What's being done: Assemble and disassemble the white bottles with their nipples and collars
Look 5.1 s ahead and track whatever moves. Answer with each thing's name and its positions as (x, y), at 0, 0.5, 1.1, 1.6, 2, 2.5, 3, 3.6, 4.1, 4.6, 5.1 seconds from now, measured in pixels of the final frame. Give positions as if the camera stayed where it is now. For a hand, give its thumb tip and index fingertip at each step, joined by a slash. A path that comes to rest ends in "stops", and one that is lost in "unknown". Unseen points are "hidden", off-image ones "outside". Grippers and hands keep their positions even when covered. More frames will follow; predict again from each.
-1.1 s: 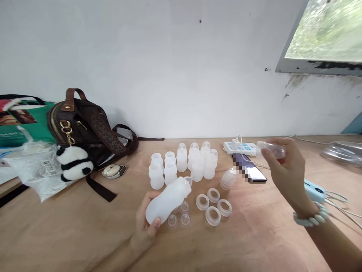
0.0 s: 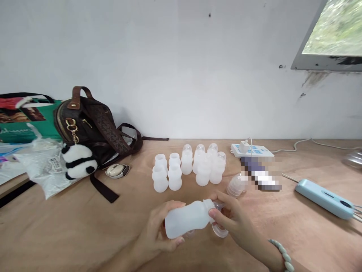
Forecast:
white bottle body: (186, 219) (184, 216) (180, 212) (183, 218) (177, 201) (199, 188) (187, 178) (189, 174) stops
translucent screw collar: (209, 210) (208, 211) (203, 212) (208, 212) (206, 218) (216, 195) (205, 190) (193, 183) (206, 206) (207, 210) (225, 224)
clear silicone nipple: (218, 206) (218, 212) (215, 211) (218, 212) (216, 219) hidden hidden hidden (209, 204) (209, 206) (210, 215)
left hand: (183, 238)/(184, 209) (179, 229)/(181, 213) (167, 202)/(175, 215) (177, 225)/(179, 212) (166, 200)/(171, 198) (168, 196)/(170, 191) (169, 200)/(172, 197) (171, 197)/(174, 196) (208, 200)/(211, 211) (215, 210)/(214, 214) (222, 216)/(217, 226)
right hand: (204, 210)/(208, 211) (210, 212)/(203, 197) (214, 223)/(207, 214) (206, 212)/(202, 211) (205, 228)/(201, 202) (207, 197)/(207, 191) (188, 178)/(192, 178) (186, 188)/(186, 180) (208, 216)/(206, 204) (209, 221)/(205, 214) (227, 230)/(213, 200)

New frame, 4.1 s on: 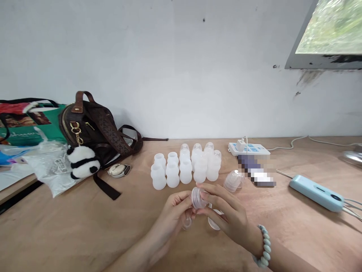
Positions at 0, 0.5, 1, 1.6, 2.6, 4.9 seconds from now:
white bottle body: (185, 156) (185, 156) (185, 156) (185, 156) (185, 156) (134, 207)
clear dome cap: (185, 148) (185, 148) (185, 148) (185, 148) (185, 148) (275, 186)
translucent screw collar: (197, 198) (198, 202) (209, 210) (217, 190) hidden (202, 219)
clear silicone nipple: (204, 198) (206, 201) (206, 211) (165, 203) (166, 206) (165, 206)
left hand: (201, 193)/(205, 204) (207, 202)/(207, 207) (211, 206)/(207, 215) (164, 195)/(158, 205) (164, 198)/(164, 206) (137, 213)/(134, 200)
right hand: (201, 208)/(198, 197) (202, 213)/(199, 207) (214, 217)/(205, 193) (217, 195)/(210, 187) (204, 229)/(197, 217) (274, 179)/(280, 197)

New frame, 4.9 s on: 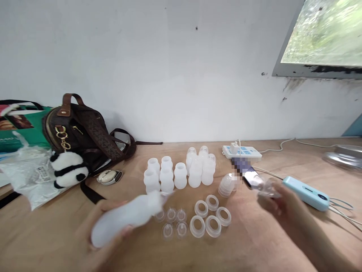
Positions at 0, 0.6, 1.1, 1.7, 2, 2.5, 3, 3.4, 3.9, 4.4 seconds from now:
white bottle body: (124, 219) (155, 209) (181, 225) (172, 212) (182, 224) (167, 203) (190, 190) (183, 189) (180, 180) (180, 178)
clear dome cap: (268, 190) (229, 180) stops
translucent screw collar: (155, 202) (182, 198) (204, 215) (195, 208) (206, 214) (209, 214) (212, 202) (192, 190) (192, 197) (192, 205)
clear silicone nipple: (166, 196) (193, 193) (198, 200) (203, 208) (209, 210) (219, 214) (221, 203) (214, 204) (207, 206) (201, 207)
left hand: (128, 225)/(125, 211) (163, 211)/(154, 199) (180, 232)/(181, 220) (172, 211)/(168, 207) (174, 227)/(180, 227) (163, 200)/(162, 203) (159, 206)/(160, 187) (148, 199)/(157, 192) (150, 200)/(159, 192) (172, 213)/(175, 218)
right hand: (267, 183)/(273, 201) (245, 166)/(244, 161) (198, 201)/(201, 215) (195, 234)/(202, 187) (207, 201)/(197, 199) (206, 224)/(206, 194) (205, 205)/(204, 199) (184, 194)/(189, 191) (178, 186)/(182, 177) (191, 214)/(196, 207)

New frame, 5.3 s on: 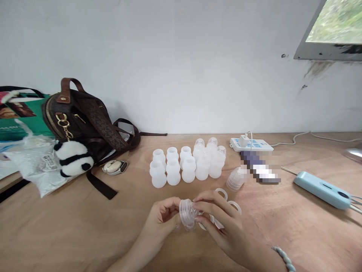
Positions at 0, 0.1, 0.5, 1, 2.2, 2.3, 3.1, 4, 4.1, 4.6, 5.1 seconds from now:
translucent screw collar: (187, 213) (187, 213) (189, 214) (189, 213) (190, 210) (192, 211) (189, 211) (189, 213) (191, 216) (234, 175) (238, 197)
clear silicone nipple: (195, 212) (195, 212) (197, 214) (196, 213) (200, 207) (203, 207) (197, 212) (196, 216) (197, 219) (148, 191) (156, 215)
left hand: (192, 217)/(192, 219) (192, 217)/(191, 220) (194, 217)/(192, 213) (196, 216)/(195, 213) (186, 209)/(195, 206) (186, 211)/(196, 208) (187, 209)/(192, 209) (192, 213)/(191, 222) (193, 214)/(192, 227) (151, 187)/(147, 192) (157, 202)/(158, 211)
right hand: (202, 213)/(192, 211) (201, 212)/(191, 210) (203, 210)/(197, 218) (203, 210)/(196, 219) (197, 209)/(199, 212) (198, 208)/(200, 214) (198, 215)/(196, 220) (188, 230)/(190, 203) (189, 227)/(188, 209) (233, 178)/(229, 163) (243, 199)/(232, 196)

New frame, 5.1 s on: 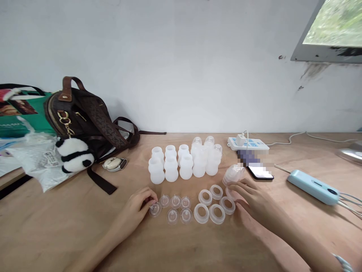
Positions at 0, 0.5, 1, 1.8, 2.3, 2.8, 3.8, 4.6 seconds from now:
white bottle body: (199, 165) (199, 165) (199, 165) (191, 213) (208, 247) (181, 194) (186, 209) (185, 209)
clear dome cap: (201, 151) (201, 151) (201, 151) (217, 190) (242, 216) (247, 160) (237, 171) (237, 171)
translucent screw collar: hidden hidden hidden (209, 195) (229, 227) (190, 180) (205, 205) (204, 204)
clear silicone nipple: hidden hidden hidden (218, 188) (239, 216) (196, 170) (212, 204) (212, 204)
left hand: (155, 197)/(156, 206) (159, 198)/(159, 204) (151, 208)/(155, 208) (199, 234)/(197, 194) outside/(224, 235) (193, 204)/(190, 182) (183, 210)/(194, 187) (184, 209)/(191, 188)
right hand: (237, 195)/(227, 192) (237, 192)/(220, 190) (206, 156)/(202, 147) (206, 191)/(215, 187) (229, 207)/(235, 215) (241, 158)/(243, 157) (200, 210)/(195, 202) (197, 210)/(197, 204)

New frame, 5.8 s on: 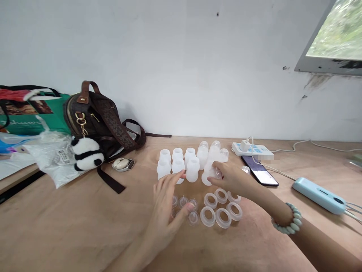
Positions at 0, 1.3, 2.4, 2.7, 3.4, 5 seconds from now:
white bottle body: (203, 158) (203, 158) (203, 158) (203, 158) (203, 158) (162, 215)
translucent screw collar: (217, 172) (209, 200) (254, 162) (241, 171) (215, 207) (215, 207)
clear silicone nipple: hidden (216, 201) (177, 192) (164, 203) (165, 202) hidden
left hand: (190, 199)/(186, 174) (213, 197)/(212, 202) (178, 189)/(171, 201) (164, 195)/(157, 205) (162, 188)/(162, 192) (166, 215)/(168, 207)
right hand: (211, 179)/(220, 179) (210, 208)/(209, 199) (257, 164)/(246, 162) (237, 178)/(234, 165) (221, 193)/(213, 188) unknown

